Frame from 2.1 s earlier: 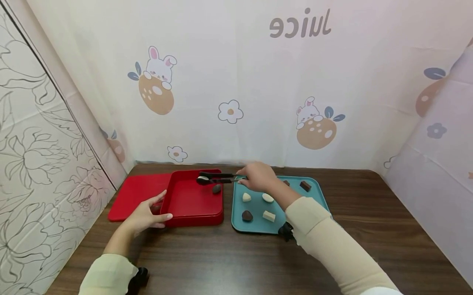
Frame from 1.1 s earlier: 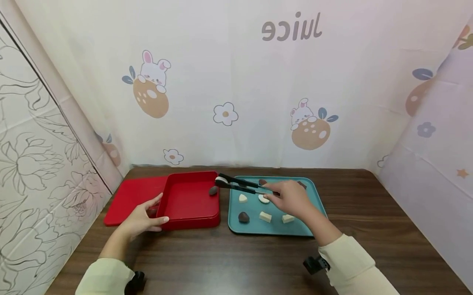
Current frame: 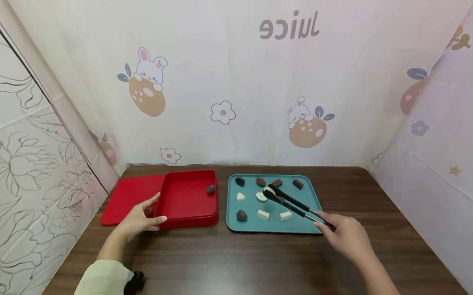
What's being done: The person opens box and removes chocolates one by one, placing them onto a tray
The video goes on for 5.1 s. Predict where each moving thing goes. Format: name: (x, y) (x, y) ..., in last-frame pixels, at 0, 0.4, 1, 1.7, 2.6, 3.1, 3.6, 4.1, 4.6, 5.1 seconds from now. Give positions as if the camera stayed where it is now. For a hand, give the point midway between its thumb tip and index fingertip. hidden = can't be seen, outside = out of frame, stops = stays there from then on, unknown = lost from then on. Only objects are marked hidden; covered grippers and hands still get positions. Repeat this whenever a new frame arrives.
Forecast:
black kitchen tongs: (297, 206) (317, 210) (322, 211) (323, 211) (309, 205) (282, 206) (254, 197) (232, 185) (224, 178) (221, 174)
white oval chocolate: (270, 191) (293, 191) (303, 194) (302, 194) (301, 196) (301, 196) hidden hidden hidden hidden
right hand: (323, 220) (344, 225) (349, 229) (348, 227) (332, 221) (307, 217) (282, 204) (254, 186) (245, 175) (239, 167)

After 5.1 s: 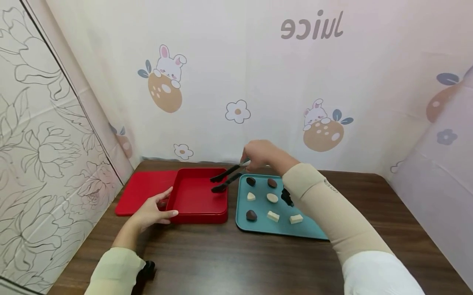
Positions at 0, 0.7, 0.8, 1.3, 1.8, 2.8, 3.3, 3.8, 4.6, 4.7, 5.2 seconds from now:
black kitchen tongs: (234, 173) (227, 174) (226, 175) (224, 175) (222, 177) (231, 174) (231, 174) (230, 175) (236, 180) (238, 180) (257, 186)
dark oval chocolate: (222, 186) (222, 186) (221, 186) (216, 186) (216, 187) (214, 186) (214, 186) (212, 183) (213, 184) (214, 184) (230, 188)
right hand: (251, 167) (243, 164) (243, 166) (241, 170) (240, 175) (247, 171) (247, 172) (249, 173) (258, 181) (261, 182) (283, 189)

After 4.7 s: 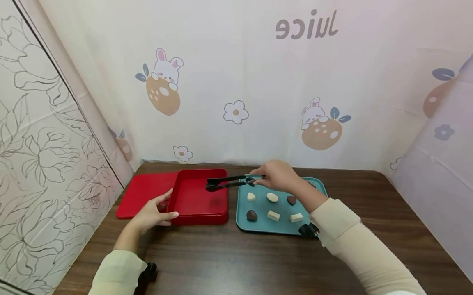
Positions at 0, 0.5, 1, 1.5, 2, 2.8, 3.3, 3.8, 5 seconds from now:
black kitchen tongs: (236, 180) (256, 186) (274, 193) (301, 206) (321, 213) (349, 227) (353, 230) (362, 223) hidden
dark oval chocolate: (213, 184) (229, 188) (244, 190) (268, 199) (289, 202) (318, 212) stops
right hand: (260, 181) (281, 188) (302, 196) (330, 215) (354, 225) (381, 243) (386, 245) (395, 240) unknown

